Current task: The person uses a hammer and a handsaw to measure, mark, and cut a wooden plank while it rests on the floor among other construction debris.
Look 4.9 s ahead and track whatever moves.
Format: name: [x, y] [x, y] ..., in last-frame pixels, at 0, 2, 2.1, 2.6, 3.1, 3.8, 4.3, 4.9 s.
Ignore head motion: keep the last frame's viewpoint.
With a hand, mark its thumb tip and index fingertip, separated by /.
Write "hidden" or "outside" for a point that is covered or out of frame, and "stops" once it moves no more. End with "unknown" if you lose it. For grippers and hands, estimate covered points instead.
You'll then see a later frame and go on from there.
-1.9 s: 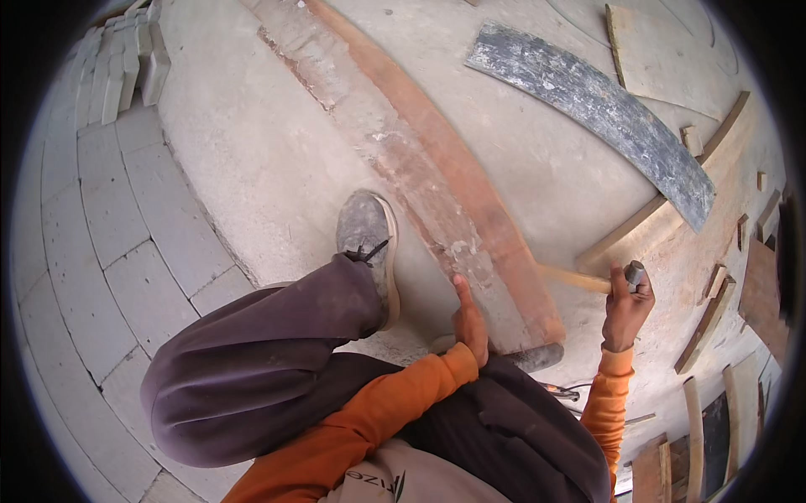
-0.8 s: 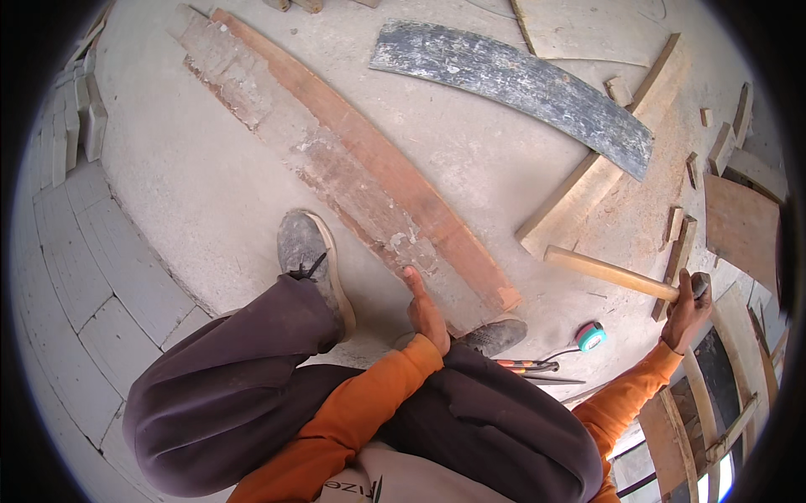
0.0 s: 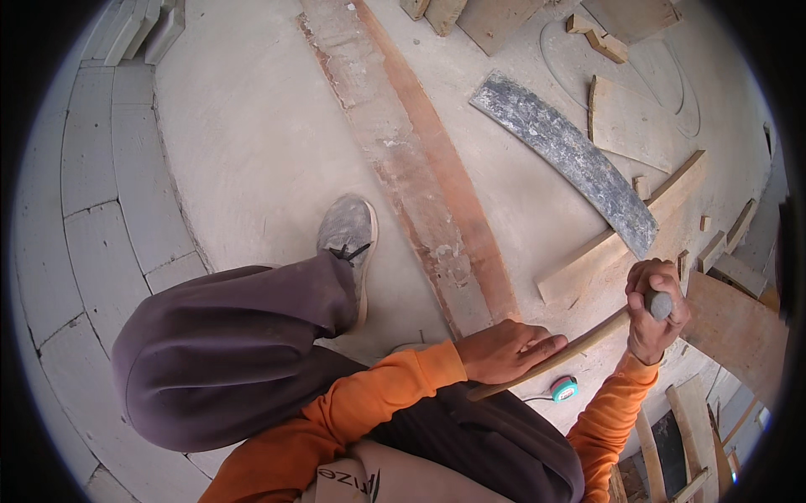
wooden-handled hammer: [592, 337] [540, 141] [586, 177] [547, 157] [528, 142] [526, 144] [532, 136] [570, 180]
long reddish plywood plank: [413, 170] [479, 133] [488, 132] [491, 132] [486, 126] [484, 132] [480, 132] [476, 132]
left hand: [559, 336]/[543, 338] [455, 220]/[447, 228] [457, 217]/[449, 225] [460, 216]/[452, 226] [461, 211]/[454, 221] [462, 212]/[453, 223] [460, 214]/[451, 225] [461, 219]/[450, 235]
right hand: [621, 297]/[646, 279] [537, 191]/[547, 187] [545, 194]/[555, 189] [543, 192]/[554, 191] [543, 183]/[554, 187] [540, 179]/[553, 182] [538, 183]/[549, 186] [567, 217]/[578, 214]

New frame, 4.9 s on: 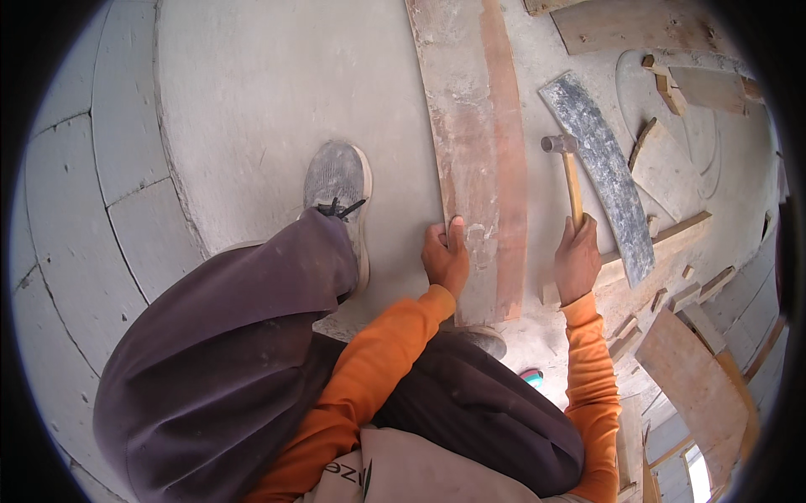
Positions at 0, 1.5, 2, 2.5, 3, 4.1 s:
wooden-handled hammer: [570, 180] [555, 224] [555, 224] [551, 224] [577, 223] [486, 196]
long reddish plywood plank: [476, 132] [443, 157] [449, 157] [439, 156] [446, 163] [445, 166]
left hand: [461, 219]/[450, 235] [464, 263]/[456, 272] [467, 266]/[460, 267] [465, 262]/[458, 266] stops
right hand: [567, 218]/[579, 214] [511, 277]/[524, 299] [565, 255]/[579, 250] [560, 269]/[566, 258] [538, 262]/[537, 257] [521, 233]/[532, 239]

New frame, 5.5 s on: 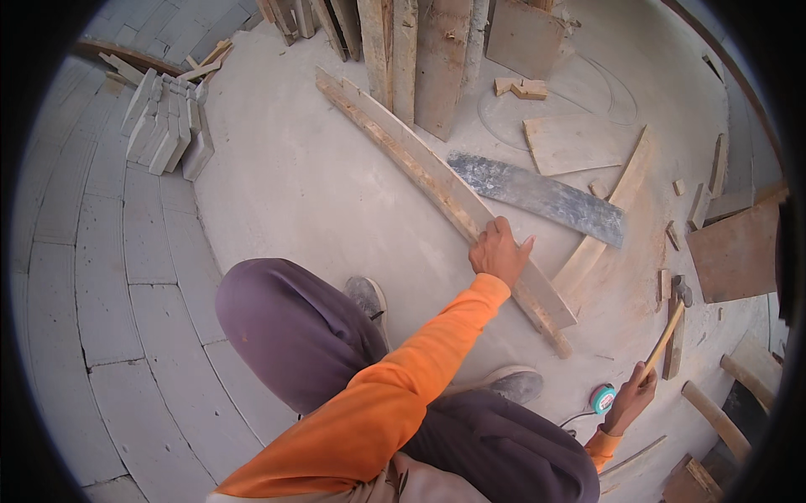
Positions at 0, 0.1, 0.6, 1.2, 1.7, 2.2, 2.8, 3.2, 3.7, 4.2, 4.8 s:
wooden-handled hammer: [667, 329] [654, 350] [653, 388] [628, 384] [614, 362] [624, 344] stops
long reddish plywood plank: [451, 189] [457, 192] [467, 211] [579, 199] [579, 196] [522, 236] [487, 239] [478, 236] [498, 196] [487, 178] [506, 186]
long narrow wooden batten: [435, 195] [440, 199] [487, 259] [579, 224] [576, 214] hidden hidden hidden [495, 209] [484, 195] [502, 201]
left hand: [529, 236]/[503, 232] [534, 233]/[510, 215] [503, 253]/[497, 235] [592, 211]/[580, 195] [567, 187]/[564, 174] [540, 252]/[555, 241] [478, 279]/[486, 243] [400, 244]/[413, 219] [422, 187]/[410, 175] [433, 177]/[418, 154] [433, 180]/[415, 160]
right hand: [641, 362]/[637, 367] [625, 375]/[619, 380] [619, 401]/[613, 402] [594, 403]/[596, 405] [585, 385]/[601, 386] [621, 324]/[616, 322] [606, 280]/[604, 281] [612, 275]/[608, 274] [632, 282]/[633, 283] [621, 377]/[625, 387] [595, 396]/[605, 408]

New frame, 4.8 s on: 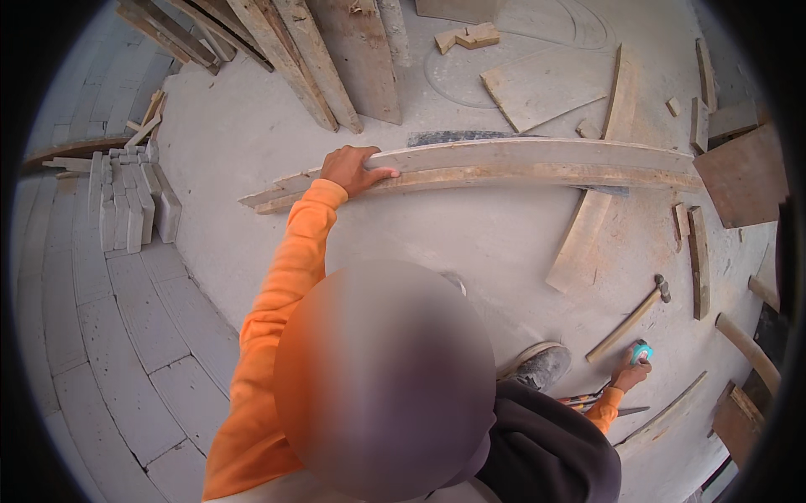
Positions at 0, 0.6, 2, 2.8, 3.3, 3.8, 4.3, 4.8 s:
wooden-handled hammer: [633, 317] [708, 326] [722, 304] [744, 260] [721, 260] [718, 279] [694, 294] [722, 333]
long reddish plywood plank: [485, 156] [509, 152] [570, 199] [573, 202] [572, 203] [568, 209] [567, 217] [558, 219]
long narrow wooden batten: [485, 175] [514, 174] [569, 216] [573, 218] [569, 218] [569, 224] [569, 229] [562, 230]
left hand: [400, 175]/[376, 156] [364, 190]/[351, 179] [511, 203]/[492, 185] [539, 206]/[520, 187] [536, 209]/[519, 191] [535, 215]/[519, 197] [534, 223]/[517, 208] [539, 226]/[522, 214]
right hand: [631, 349]/[642, 358] [610, 334]/[620, 335] [631, 356]/[633, 349] [625, 335]/[627, 336] [622, 340]/[625, 342] [605, 357]/[607, 359] [590, 359]/[593, 361] [593, 352]/[596, 352]

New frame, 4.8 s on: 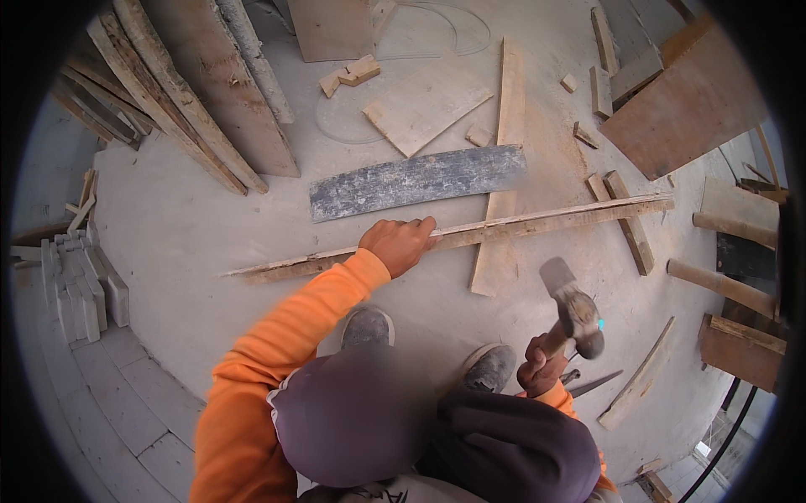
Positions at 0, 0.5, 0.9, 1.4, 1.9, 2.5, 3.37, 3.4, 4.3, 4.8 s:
wooden-handled hammer: [560, 331] [492, 282] [494, 266] [498, 243] [505, 262] [520, 276] [591, 325] [553, 308] [523, 303] [596, 319]
long reddish plywood plank: [453, 230] [462, 230] [452, 225] [458, 223] [421, 210] [411, 226] [408, 226] [409, 227] [397, 225] [419, 225]
long narrow wooden batten: [460, 239] [471, 237] [460, 232] [465, 231] [428, 227] [425, 239] [422, 239] [422, 239] [418, 241] [428, 239]
left hand: [435, 242]/[417, 235] [433, 241]/[423, 229] [432, 235]/[422, 220] [432, 235]/[419, 218] [336, 243]/[324, 222] [343, 244]/[330, 239] stops
right hand: [527, 343]/[531, 342] [502, 339]/[504, 341] [499, 317]/[504, 316] [505, 313]/[509, 312] [510, 310]/[516, 315] [521, 317]/[528, 322] [509, 338]/[511, 330] [499, 330]/[504, 324] [486, 330]/[492, 326] [555, 338]/[554, 331]

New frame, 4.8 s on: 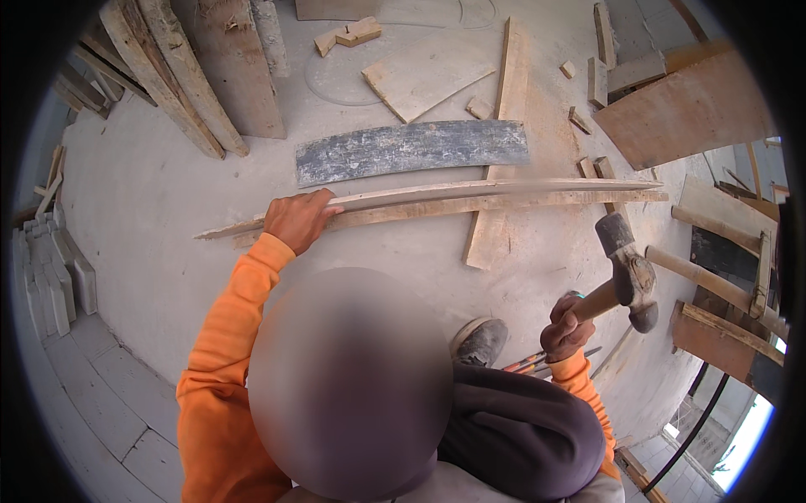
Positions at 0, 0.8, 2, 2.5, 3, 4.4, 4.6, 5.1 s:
wooden-handled hammer: [602, 298] [551, 274] [578, 310] [554, 298] [578, 289] [569, 290] [551, 282] [521, 259]
long reddish plywood plank: [428, 194] [450, 200] [451, 199] [473, 165] [453, 180] [484, 173] [489, 171] [490, 191]
long narrow wooden batten: [435, 209] [463, 213] [470, 216] [501, 223] stops
left hand: [342, 209]/[327, 204] [332, 216]/[327, 209] [330, 214]/[326, 205] [331, 169]/[307, 174] [337, 172]/[313, 187] [479, 141]/[456, 132] [487, 135]/[456, 137] [499, 138]/[459, 164]
right hand: [565, 314]/[559, 308] [550, 319]/[553, 322] [548, 328]/[545, 326] [537, 334]/[542, 334] [551, 321]/[545, 319] [537, 307]/[533, 308] [522, 304]/[521, 304] [526, 286]/[532, 279]

